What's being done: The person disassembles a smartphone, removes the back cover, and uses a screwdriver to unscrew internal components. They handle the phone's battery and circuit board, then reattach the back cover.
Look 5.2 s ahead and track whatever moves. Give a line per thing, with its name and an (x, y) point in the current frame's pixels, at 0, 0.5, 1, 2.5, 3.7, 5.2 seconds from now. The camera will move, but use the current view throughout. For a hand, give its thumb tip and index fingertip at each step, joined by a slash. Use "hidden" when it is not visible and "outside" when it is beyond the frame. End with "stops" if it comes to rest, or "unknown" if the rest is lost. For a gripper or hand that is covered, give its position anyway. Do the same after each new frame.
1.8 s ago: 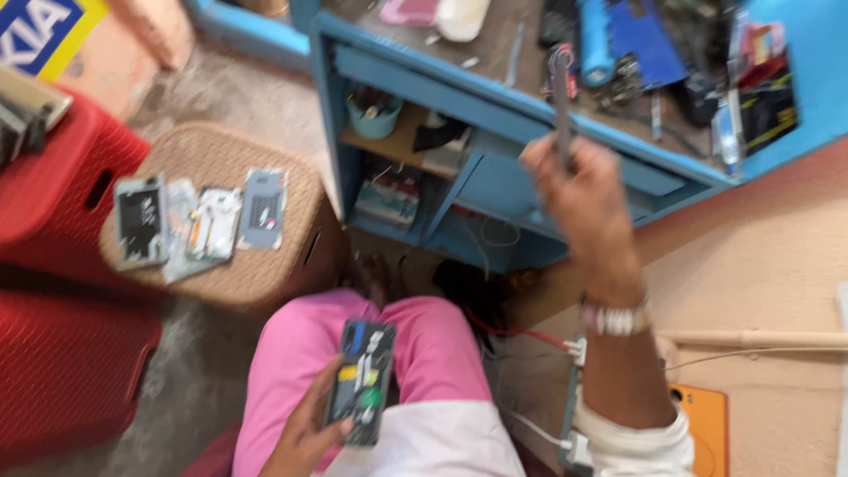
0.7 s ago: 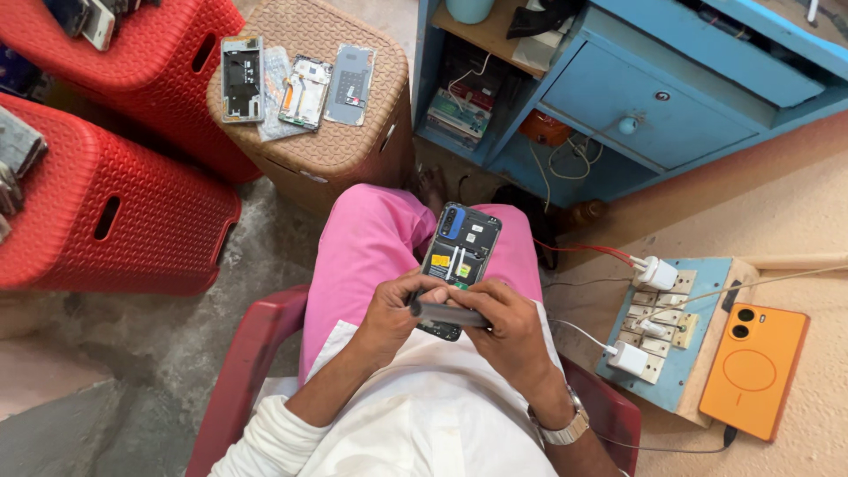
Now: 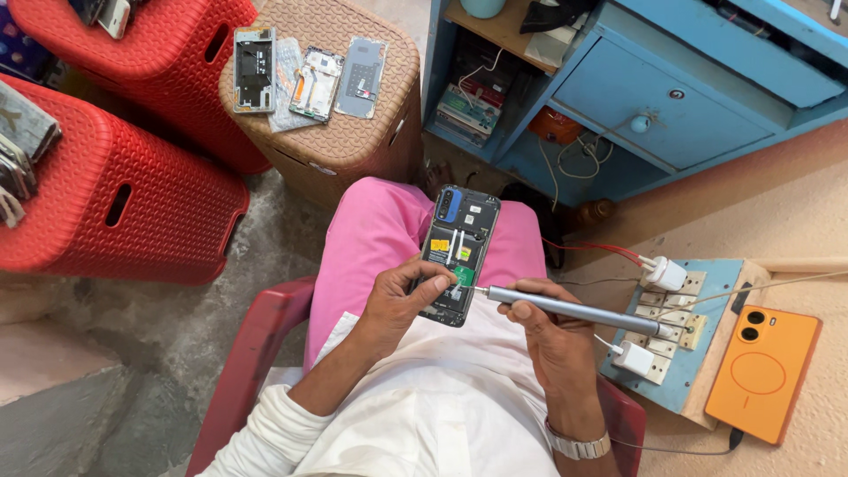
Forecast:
black smartphone with exposed internals: (456, 256) (456, 256) (454, 255) (411, 223) (418, 231) (412, 228)
silver pen-style screwdriver: (572, 310) (557, 319) (555, 318) (548, 329) (532, 334) (526, 333)
left hand: (442, 282)/(451, 281) (439, 282)/(451, 282) (439, 282)/(450, 283) (430, 283)/(428, 242) (427, 285)/(429, 243) (421, 281)/(421, 237)
right hand: (521, 306)/(521, 285) (500, 304)/(505, 288) (496, 305)/(501, 287) (486, 305)/(500, 286) (470, 307)/(485, 290) (466, 306)/(478, 289)

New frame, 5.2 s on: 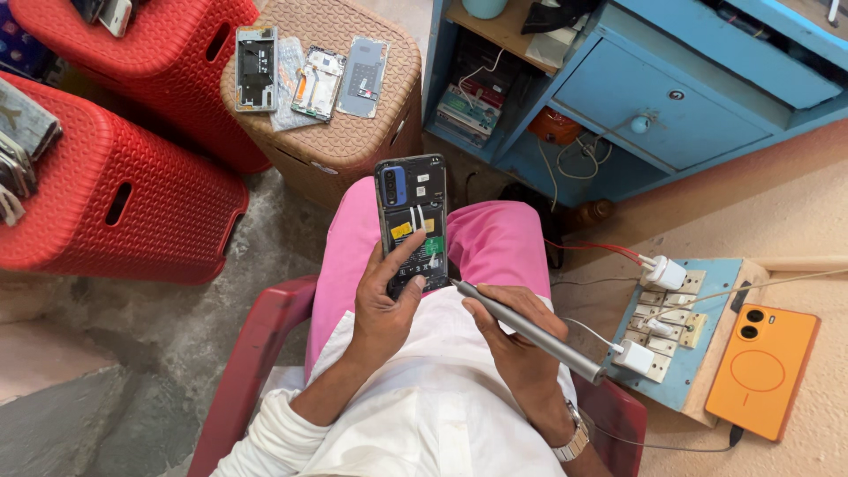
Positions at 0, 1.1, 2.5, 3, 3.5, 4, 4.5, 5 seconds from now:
black smartphone with exposed internals: (413, 225) (435, 311) (432, 309) (433, 311) (434, 312) (429, 310) stops
silver pen-style screwdriver: (527, 330) (547, 279) (543, 300) (540, 302) (537, 305) (532, 306) stops
left hand: (423, 278)/(423, 234) (380, 291)/(421, 277) (447, 288)/(449, 233) (449, 292)/(453, 236) (448, 294)/(452, 237) (441, 296)/(446, 240) stops
right hand: (468, 304)/(480, 286) (497, 284)/(496, 252) (483, 286)/(486, 269) (477, 286)/(480, 268) (474, 288)/(480, 267) (469, 290)/(472, 269) stops

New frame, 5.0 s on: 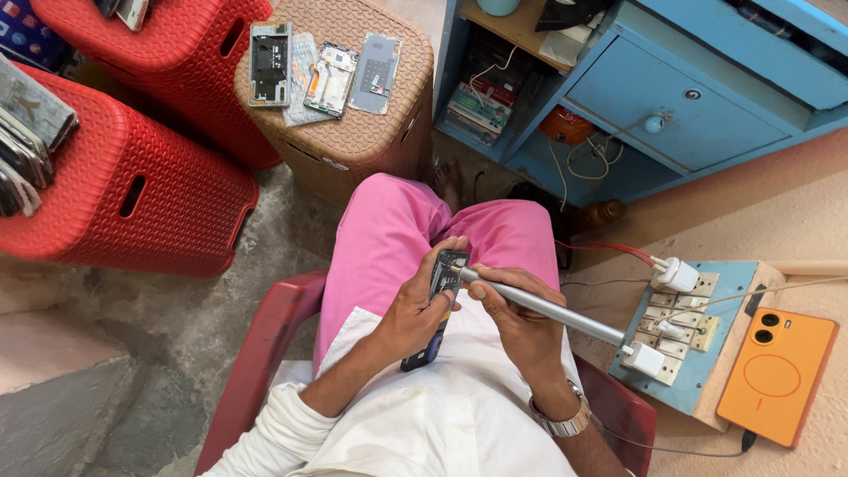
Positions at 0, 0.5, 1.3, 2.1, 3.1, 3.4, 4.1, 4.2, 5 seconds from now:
black smartphone with exposed internals: (436, 310) (434, 310) (434, 306) (398, 282) (397, 278) (397, 279) (428, 279) (439, 282) (464, 333)
silver pen-style screwdriver: (539, 305) (538, 305) (635, 282) outside outside outside outside (674, 95) (489, 303)
left hand: (447, 294)/(455, 238) (445, 295)/(453, 239) (424, 250)/(456, 244) (384, 243)/(407, 236) (385, 238)/(403, 231) (385, 241)/(404, 232) (421, 239)/(428, 213) (434, 238)/(445, 220) (473, 300)/(484, 296)
right hand: (476, 288)/(479, 267) (475, 288)/(479, 267) (600, 258)/(592, 247) outside outside outside (821, 26)/(772, 67) (648, 147)/(639, 161) (494, 313)/(500, 296)

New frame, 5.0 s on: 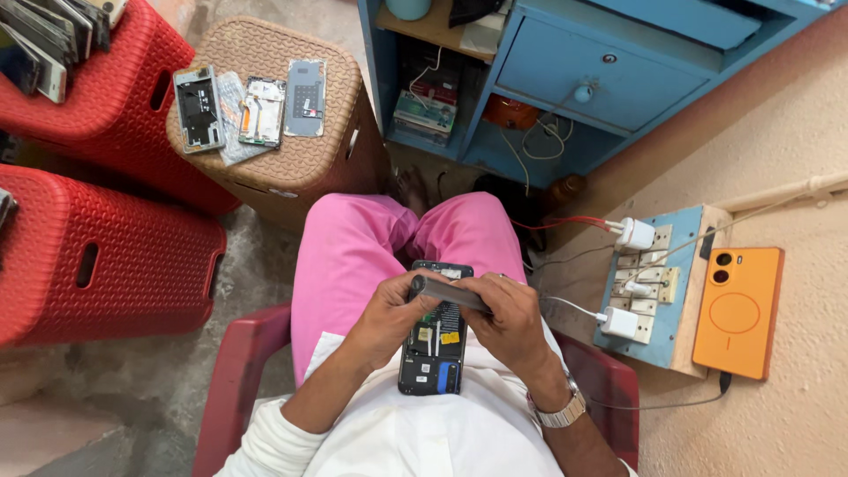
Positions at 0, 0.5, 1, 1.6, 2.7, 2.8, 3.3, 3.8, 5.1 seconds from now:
black smartphone with exposed internals: (436, 329) (429, 325) (426, 320) (423, 318) (411, 312) stops
silver pen-style screwdriver: (450, 293) (588, 272) (530, 307) (523, 312) (536, 308) (534, 307) (525, 313) stops
left hand: (438, 294)/(449, 288) (430, 292)/(434, 290) (422, 284)/(428, 283) (416, 281)/(424, 280) (420, 290)/(428, 279) (420, 291)/(428, 280) (411, 300)/(428, 283) (411, 299)/(428, 285) (412, 294)/(422, 275)
right hand: (458, 302)/(459, 284) (577, 267)/(542, 275) (491, 306)/(491, 288) (475, 309)/(482, 290) (479, 289)/(485, 272) (478, 289)/(485, 272) (467, 294)/(476, 275) stops

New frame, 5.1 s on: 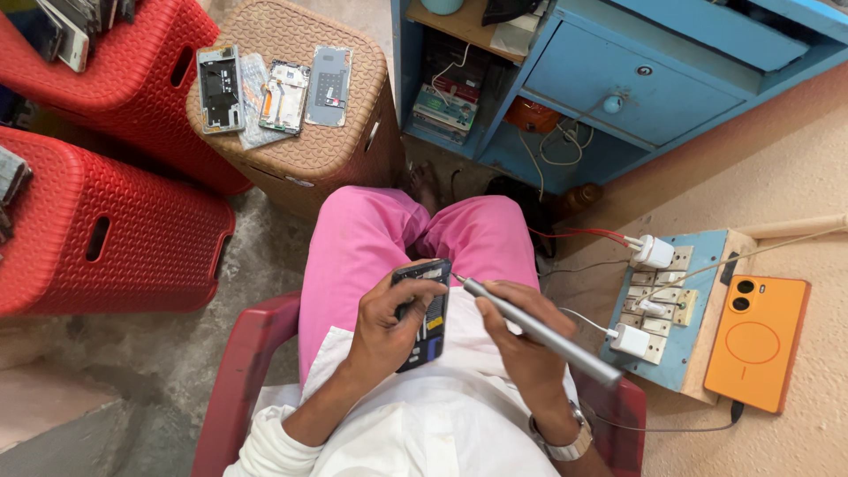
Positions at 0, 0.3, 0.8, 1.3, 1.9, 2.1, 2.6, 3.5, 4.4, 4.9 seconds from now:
black smartphone with exposed internals: (421, 315) (427, 318) (427, 318) (423, 314) (395, 310) (386, 302) (405, 301) (411, 265) (448, 274) (543, 276)
silver pen-style screwdriver: (539, 330) (560, 273) (484, 284) (480, 284) outside outside outside outside hidden hidden
blue phone back cover: hidden hidden hidden hidden outside outside outside outside (430, 274) (417, 282)
left hand: (428, 297)/(440, 279) (429, 287)/(398, 221) (430, 283)/(401, 228) (411, 263)/(412, 240) (379, 265)/(385, 259) (373, 263)/(379, 258) (401, 297)/(405, 275) (409, 246)/(418, 229) (428, 269)/(441, 261) (415, 282)/(424, 262)
right hand: (488, 300)/(497, 283) (529, 279)/(511, 285) (458, 309)/(456, 305) (458, 301)/(456, 298) outside outside outside (698, 37)/(699, 51) (462, 267)/(449, 268) (566, 282)/(564, 267)

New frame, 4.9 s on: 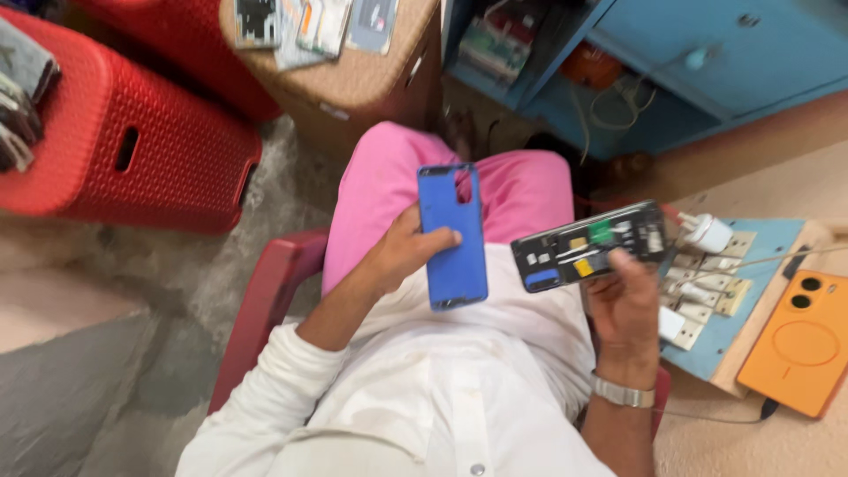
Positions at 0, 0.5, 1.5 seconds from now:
black smartphone with exposed internals: (588, 246) (588, 271) (555, 248)
blue phone back cover: (453, 236) (453, 231) (476, 246)
left hand: (454, 236)/(464, 216) (454, 231)/(465, 212) (475, 242)/(454, 168)
right hand: (613, 256)/(613, 240) (622, 261)/(637, 226) (559, 274)/(549, 247)

